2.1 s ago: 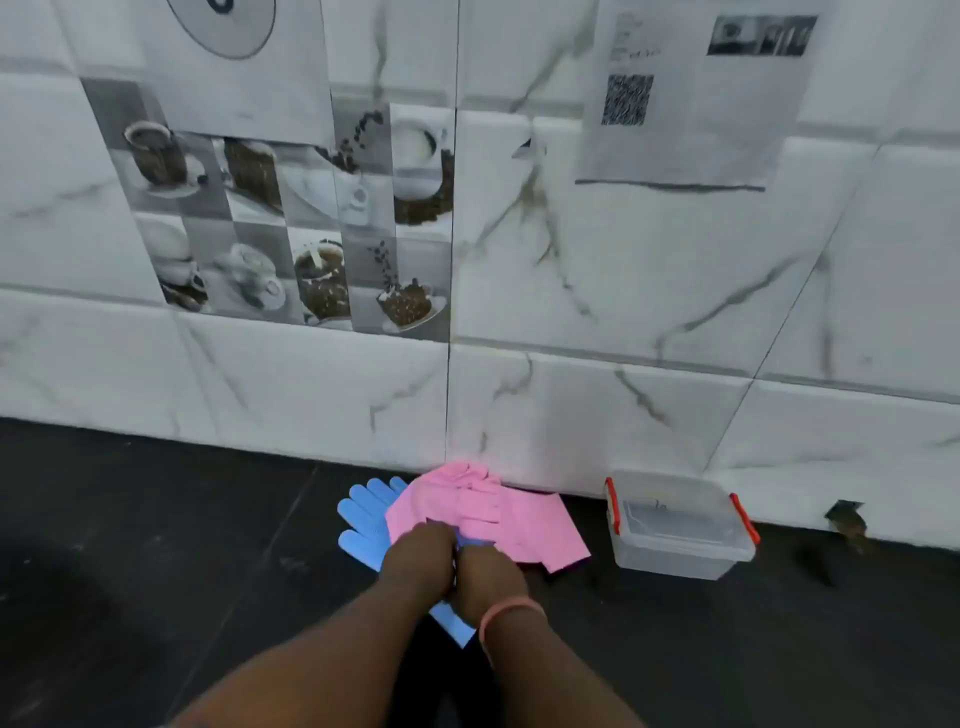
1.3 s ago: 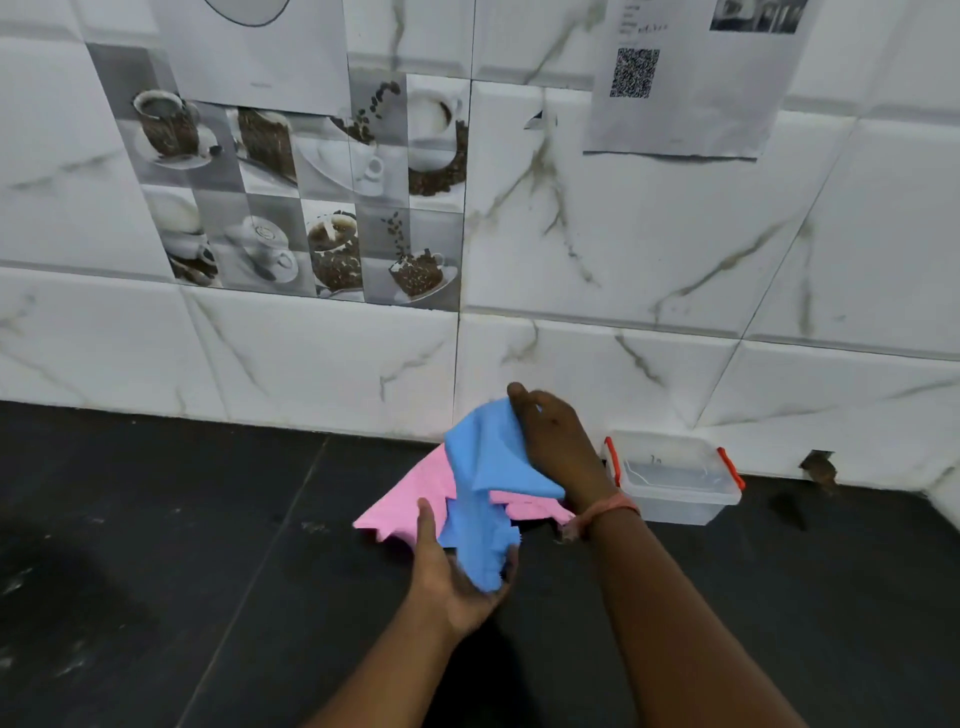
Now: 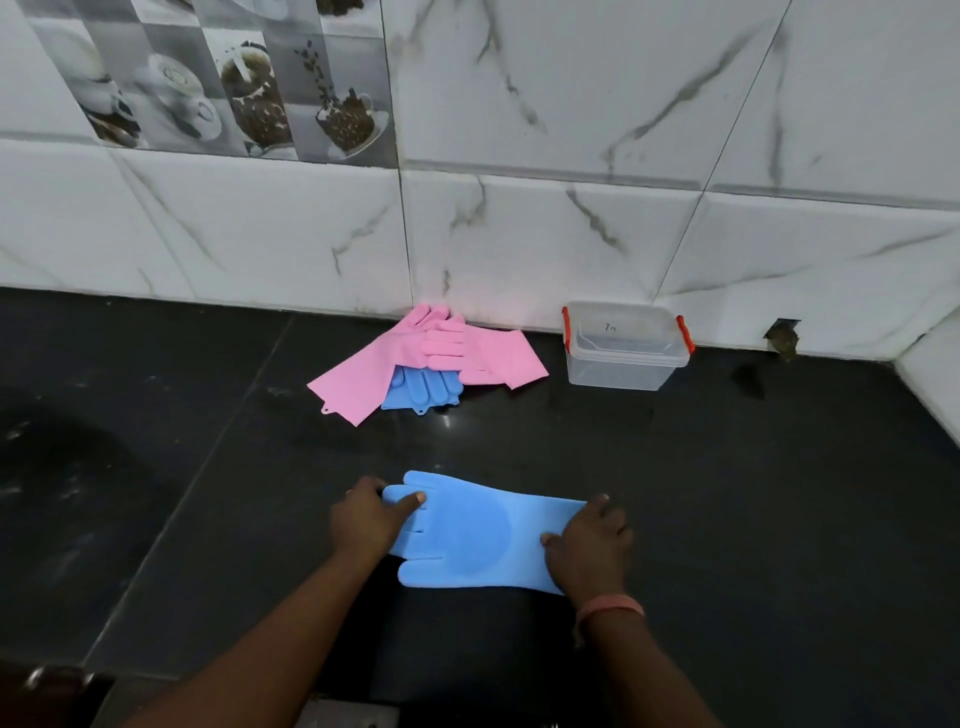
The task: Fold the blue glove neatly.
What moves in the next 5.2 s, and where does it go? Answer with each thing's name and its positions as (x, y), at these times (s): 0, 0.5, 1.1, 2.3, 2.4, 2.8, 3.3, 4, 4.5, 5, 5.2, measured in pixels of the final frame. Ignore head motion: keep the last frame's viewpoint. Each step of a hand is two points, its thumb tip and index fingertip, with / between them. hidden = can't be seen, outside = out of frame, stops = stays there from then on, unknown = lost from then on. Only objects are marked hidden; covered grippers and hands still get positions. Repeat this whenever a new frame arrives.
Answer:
blue silicone glove: (487, 534) (474, 508) (478, 539) (473, 519) (469, 521) (472, 518) (472, 486) (466, 537) (472, 540) (489, 526) (489, 526)
blue silicone glove: (422, 389) (422, 389) (422, 389) (422, 389) (422, 389) (422, 389) (422, 389) (422, 389) (421, 389) (400, 354) (425, 299)
left hand: (422, 493)/(397, 495) (395, 481)/(381, 482) (429, 523)/(416, 484) (412, 525)/(419, 496) (401, 491)/(412, 446) (402, 488)/(375, 456) (428, 469)/(420, 461) (442, 491)/(452, 454) (434, 497)/(440, 460) (369, 434)/(379, 417) (361, 371)/(404, 402)
right hand: (548, 535)/(603, 507) (561, 508)/(572, 499) (557, 510)/(606, 504) (559, 532)/(546, 473) (549, 500)/(547, 461) (549, 484)/(587, 458) (546, 457)/(543, 455) (473, 509)/(480, 469) (428, 428)/(422, 395) (416, 306)/(412, 304) (443, 237)/(447, 236)

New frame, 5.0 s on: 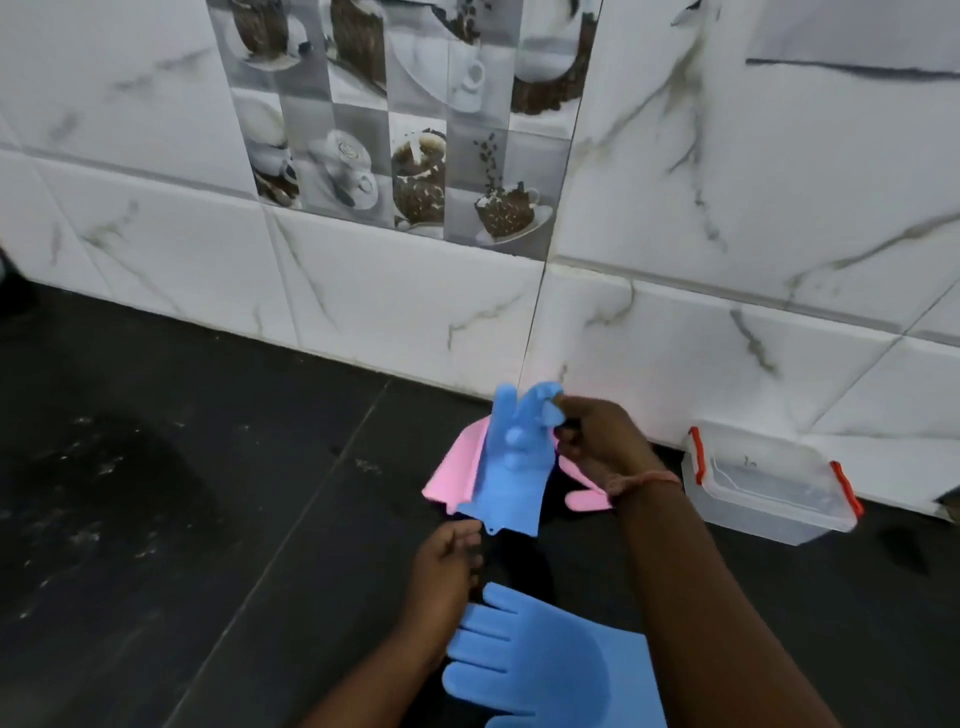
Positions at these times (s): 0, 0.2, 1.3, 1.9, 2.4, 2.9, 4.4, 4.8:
blue silicone glove: (514, 458) (576, 421) (677, 598) (606, 620) (615, 714) (597, 701) (594, 697) (602, 700)
left hand: (473, 552)/(484, 531) (481, 482)/(515, 519) (603, 547)/(594, 534) (544, 530)/(575, 521) (517, 601)/(532, 625) (496, 623)/(491, 619) (563, 681)/(561, 616) (558, 661)/(543, 597)
right hand: (551, 415)/(547, 413) (632, 369)/(640, 371) (678, 540)/(661, 529) (610, 639)/(591, 627) (711, 661)/(675, 679) (697, 695)/(693, 695) (596, 673)/(610, 621) (629, 675)/(660, 624)

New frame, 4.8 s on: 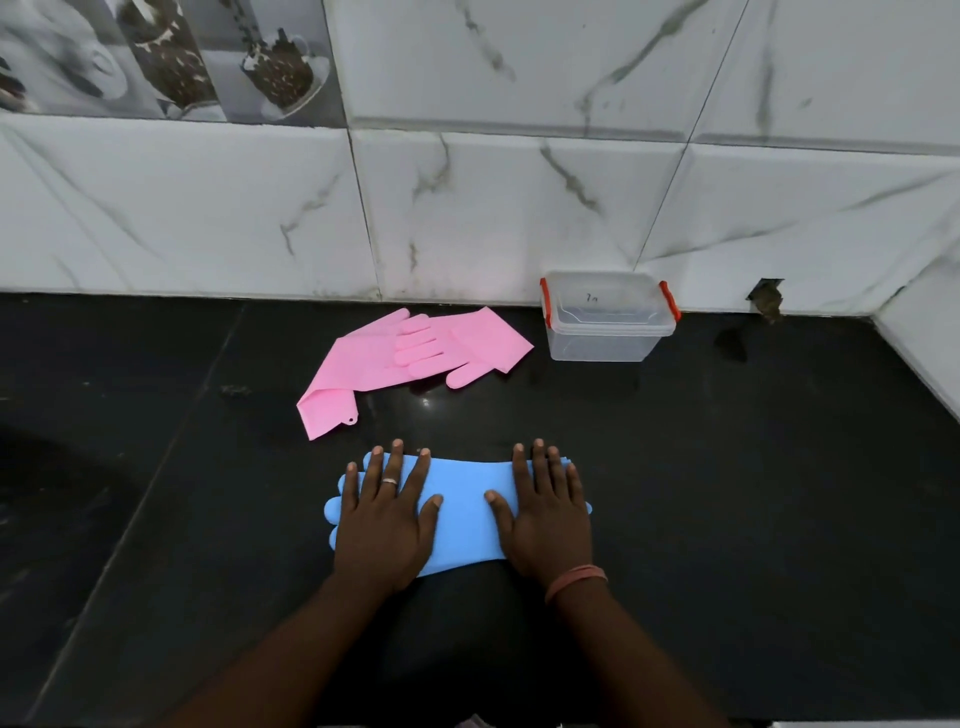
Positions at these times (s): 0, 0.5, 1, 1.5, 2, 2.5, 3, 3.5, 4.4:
blue silicone glove: (462, 522) (491, 510) (493, 501) (434, 508) (494, 525) (547, 504) (559, 517) (530, 555) (535, 522)
blue silicone glove: (462, 512) (503, 507) (505, 508) (438, 511) (485, 521) (533, 494) (550, 508) (519, 555) (528, 513)
left hand: (433, 498)/(418, 454) (405, 507)/(342, 487) (392, 496)/(366, 494) (375, 476)/(367, 488) (504, 434)/(474, 434) (508, 474)/(498, 439) (524, 503)/(514, 456) (519, 489)/(518, 443) (522, 491)/(516, 487)
right hand: (496, 492)/(524, 449) (445, 480)/(461, 427) (448, 499)/(461, 435) (457, 495)/(467, 439) (525, 431)/(489, 432) (559, 460)/(529, 459) (587, 474)/(590, 471) (525, 476)/(537, 442) (585, 448)/(577, 452)

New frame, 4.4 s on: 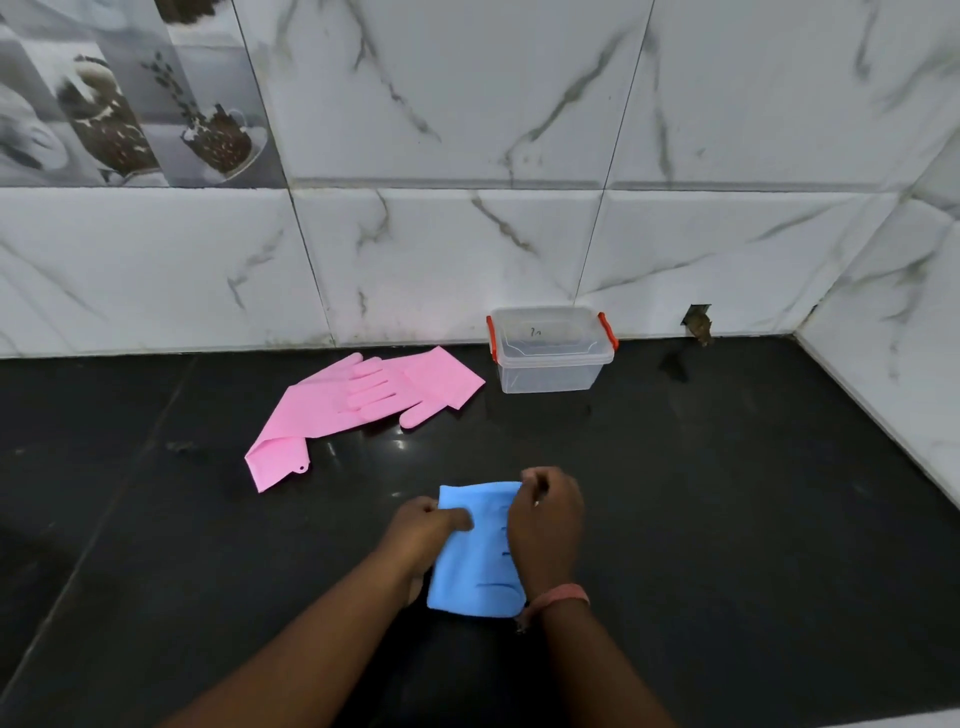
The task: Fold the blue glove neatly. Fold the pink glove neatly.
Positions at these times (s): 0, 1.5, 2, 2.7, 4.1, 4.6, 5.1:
blue silicone glove: (480, 555) (571, 468) (582, 466) stops
blue silicone glove: (480, 548) (571, 463) (588, 463) stops
pink silicone glove: (418, 384) (418, 384) (418, 384) (402, 373) (365, 537) (382, 533) (384, 532)
left hand: (471, 526)/(467, 522) (537, 431)/(530, 440) (472, 426)/(475, 424) (296, 447)/(268, 424) (284, 506)/(307, 499) (273, 551)/(240, 552) (343, 530)/(328, 486)
right hand: (530, 477)/(523, 482) (598, 429)/(616, 446) (496, 429)/(493, 425) (411, 339)/(407, 338) (457, 494)/(463, 493) (474, 467)/(480, 453) (415, 508)/(450, 464)

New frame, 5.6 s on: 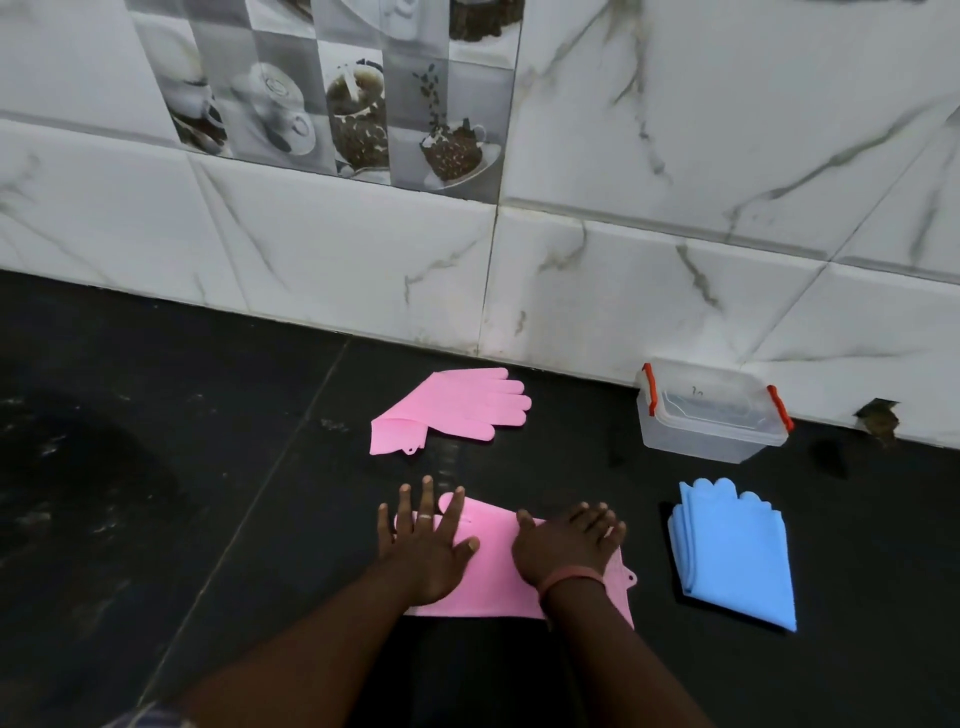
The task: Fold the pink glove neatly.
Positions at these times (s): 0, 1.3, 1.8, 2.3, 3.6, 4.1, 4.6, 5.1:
pink silicone glove: (489, 563) (530, 621) (530, 621) (530, 621) (530, 621) (530, 621) (530, 603) (542, 598)
pink silicone glove: (450, 404) (491, 461) (530, 486) (535, 456) (511, 551) (504, 561) (510, 559) (519, 559)
left hand: (474, 534)/(457, 483) (464, 451)/(495, 437) (529, 482)/(538, 463) (366, 432)/(461, 417) (410, 516)/(406, 511) (400, 529)/(395, 514) (461, 546)/(457, 499) (456, 536)/(443, 496)
right hand: (530, 509)/(584, 494) (542, 413)/(534, 412) (576, 494)/(547, 520) (616, 524)/(606, 498) (617, 564)/(613, 569) (604, 573)/(618, 573) (621, 574)/(620, 552) (624, 582)/(626, 554)

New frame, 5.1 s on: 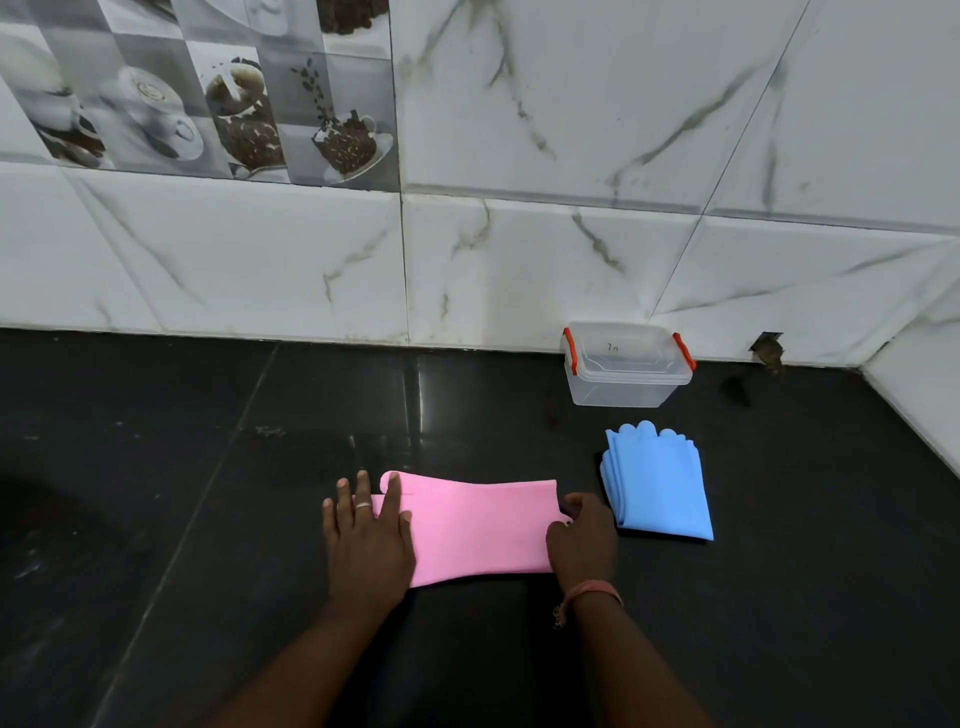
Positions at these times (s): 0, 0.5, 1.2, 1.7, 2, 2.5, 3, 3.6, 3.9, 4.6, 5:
pink silicone glove: (468, 537) (453, 522) (390, 520) (368, 519) (384, 524) (486, 525) (543, 520) (534, 515) (535, 514) (688, 535) (731, 627)
pink silicone glove: (468, 525) (456, 526) (417, 528) (417, 528) (422, 526) (477, 514) (518, 519) (506, 519) (508, 518) (623, 534) (660, 609)
left hand: (402, 511)/(387, 479) (428, 516)/(419, 482) (395, 524)/(327, 493) (385, 517)/(366, 516) (379, 518)/(373, 518) (487, 457)/(482, 468) (493, 526)/(486, 482) (491, 515)/(470, 463) (511, 520)/(508, 516) (619, 536)/(600, 477) (625, 559)/(634, 562)
right hand: (563, 526)/(563, 501) (483, 499)/(495, 463) (439, 500)/(450, 448) (428, 502)/(451, 465) (434, 499)/(447, 464) (504, 443)/(461, 460) (551, 506)/(549, 485) (543, 518)/(554, 473) (548, 520)/(556, 473) (634, 530)/(623, 516) (679, 570)/(677, 573)

